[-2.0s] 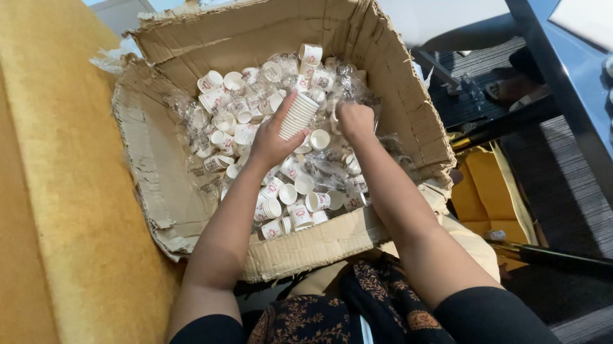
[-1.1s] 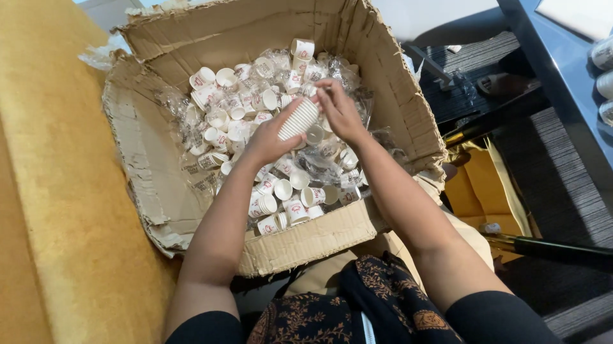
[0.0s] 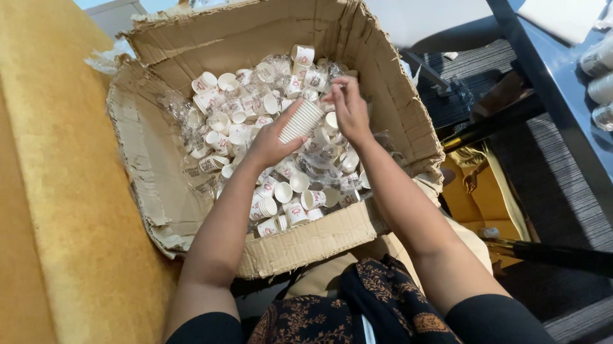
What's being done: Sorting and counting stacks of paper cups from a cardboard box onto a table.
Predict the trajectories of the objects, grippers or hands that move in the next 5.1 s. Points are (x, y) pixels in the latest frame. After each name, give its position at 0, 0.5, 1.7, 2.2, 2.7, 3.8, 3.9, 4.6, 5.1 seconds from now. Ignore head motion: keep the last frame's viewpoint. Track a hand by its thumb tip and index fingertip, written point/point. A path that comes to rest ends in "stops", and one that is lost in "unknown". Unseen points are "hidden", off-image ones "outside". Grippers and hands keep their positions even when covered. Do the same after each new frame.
tall stack of paper cups: (300, 121) (300, 122) (301, 125) (303, 132) (303, 123) (305, 122) (303, 122) (321, 134) (527, 216)
left hand: (304, 141)/(299, 99) (303, 142)/(298, 101) (302, 145)/(298, 104) (306, 152)/(306, 110) (304, 145)/(299, 103) (304, 145)/(300, 103) (303, 145)/(299, 102) (314, 157)/(315, 110) (552, 166)/(533, 146)
right hand: (333, 87)/(335, 82) (334, 122)/(346, 101) (340, 128)/(338, 112) (320, 112)/(315, 97) (318, 142)/(325, 121) (328, 143)/(333, 121) (330, 132)/(342, 110) (315, 152)/(337, 92) (489, 211)/(541, 182)

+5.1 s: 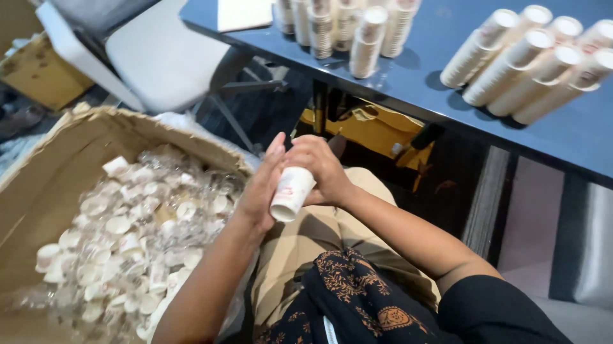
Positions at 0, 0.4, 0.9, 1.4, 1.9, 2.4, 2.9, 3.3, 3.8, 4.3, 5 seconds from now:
tall stack of paper cups: (292, 191) (436, 86) (427, 78) (441, 81) hidden hidden hidden hidden hidden hidden hidden
bunch of clear plastic wrappers: hidden hidden hidden hidden hidden (169, 215) (160, 206) (152, 210) (171, 213) (161, 191) (166, 255)
left hand: (278, 150)/(286, 134) (434, 105)/(426, 76) (421, 101)/(410, 75) (356, 149)/(354, 124) (60, 301)/(37, 303) (172, 293)/(141, 271) (197, 322)/(177, 321) (174, 275)/(172, 274) (185, 284)/(193, 289) (70, 287)/(75, 285) (106, 257)/(102, 257)
right hand: (286, 199)/(286, 162) (423, 97)/(439, 81) (410, 124)/(429, 100) (413, 128)/(415, 125) (207, 221)/(197, 216) (217, 246)/(192, 222) (236, 248)/(219, 224) (212, 243)/(208, 227) (207, 220)/(221, 215) (182, 155)/(193, 166) (140, 207)/(154, 209)

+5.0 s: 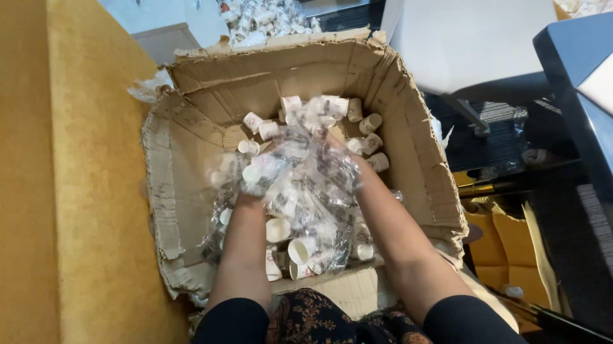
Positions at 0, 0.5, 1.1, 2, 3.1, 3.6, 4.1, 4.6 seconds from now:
large torn cardboard box: (302, 172) (302, 172) (302, 172) (302, 172) (302, 172) (302, 172) (302, 172) (285, 179)
bunch of clear plastic wrappers: (306, 177) (317, 205) (307, 232) (306, 205) (300, 148) (299, 143) (296, 115) (283, 140)
left hand: (271, 133)/(261, 125) (262, 172)/(249, 161) (247, 202)/(240, 199) (321, 233)/(298, 182) (303, 229)/(305, 204) (302, 256)/(310, 237) (298, 175)/(267, 146) (326, 262)/(322, 235)
right hand: (324, 121)/(319, 125) (352, 165)/(364, 159) (370, 223)/(370, 187) (313, 207)/(306, 185) (365, 175)/(369, 167) (365, 184)/(364, 180) (332, 149)/(361, 107) (346, 265)/(361, 229)

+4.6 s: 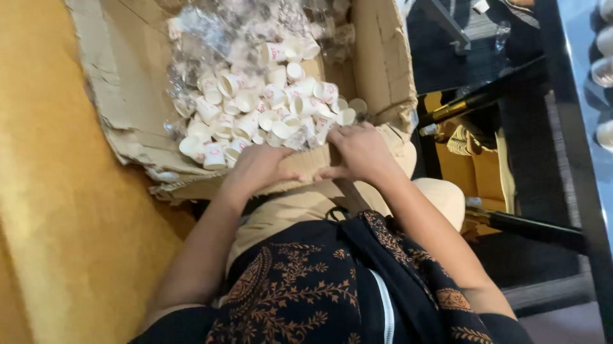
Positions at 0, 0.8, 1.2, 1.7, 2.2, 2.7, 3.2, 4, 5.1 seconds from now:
short stack of paper cups: hidden hidden hidden (272, 94) (237, 87) (219, 87) (246, 102) (240, 100) (249, 96)
large torn cardboard box: (249, 76) (253, 75) (267, 83) stops
left hand: (299, 179)/(294, 153) (252, 97)/(256, 95) (266, 84)/(266, 78) (282, 111)/(277, 61) (258, 98)/(236, 70) (242, 81)/(225, 81) (263, 115)/(257, 75) (262, 98)/(244, 86) (271, 97)/(257, 81)
right hand: (319, 180)/(336, 143) (332, 196)/(347, 158) (289, 101)/(287, 99) (284, 94)/(280, 84) (288, 64)/(288, 63) (263, 120)/(262, 98) (247, 109)/(253, 109) (296, 115)/(308, 105) (303, 119)/(296, 96)

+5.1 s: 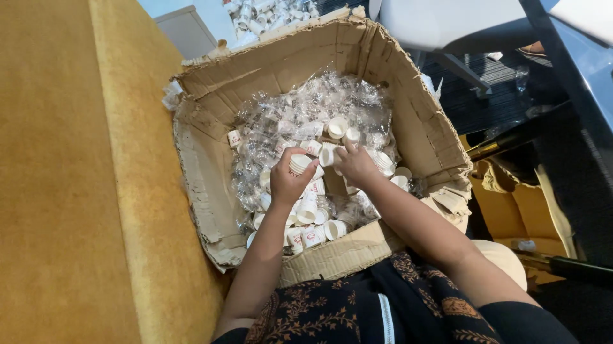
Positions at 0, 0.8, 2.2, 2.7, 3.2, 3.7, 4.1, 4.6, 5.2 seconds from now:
short stack of paper cups: (299, 165) (301, 167) (300, 163) (300, 166) (300, 163) (304, 167) (314, 171) (307, 165) (307, 169)
white paper cup with red print: hidden hidden hidden (341, 143) (336, 132) (319, 151) (322, 152) (320, 149) hidden
left hand: (316, 163)/(303, 153) (319, 163)/(306, 154) (322, 165)/(303, 151) (317, 165)/(304, 152) (317, 162)/(303, 150) (321, 174)/(303, 150) (329, 183)/(311, 149) (319, 172)/(306, 147) (318, 172)/(308, 157)
right hand: (344, 176)/(335, 157) (353, 155)/(354, 145) (326, 140)/(327, 128) (341, 156)/(342, 132) (337, 146)/(335, 122) (329, 158)/(330, 126) (325, 162)/(324, 134) (324, 152)/(320, 138) (346, 187)/(344, 173)

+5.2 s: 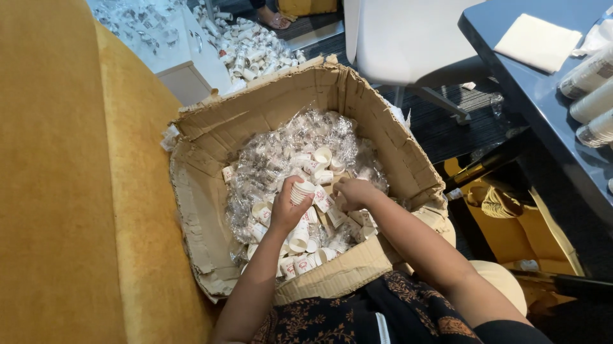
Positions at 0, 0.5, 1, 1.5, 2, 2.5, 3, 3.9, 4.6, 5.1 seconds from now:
short stack of paper cups: (302, 193) (302, 190) (300, 189) (312, 191) (312, 196) (308, 191) stops
white paper cup with red print: hidden (334, 196) (342, 169) (320, 182) hidden hidden hidden hidden hidden hidden
white paper cup with red print: hidden hidden hidden hidden hidden hidden (349, 175) (319, 175) hidden hidden
left hand: (312, 195)/(302, 182) (313, 192)/(302, 175) (314, 191)/(301, 172) (318, 199)/(304, 168) (322, 205)/(313, 173) (319, 193)/(310, 174) (317, 192)/(309, 173) (320, 194)/(309, 165) (322, 192)/(316, 170) (321, 191)/(313, 170)
right hand: (343, 209)/(340, 196) (343, 207)/(337, 179) (341, 181)/(344, 164) (315, 188)/(310, 169) (318, 192)/(315, 201) (355, 201)/(352, 194) (344, 177)/(357, 151) (329, 193)/(321, 185) (347, 198)/(344, 185) (343, 212)/(340, 202)

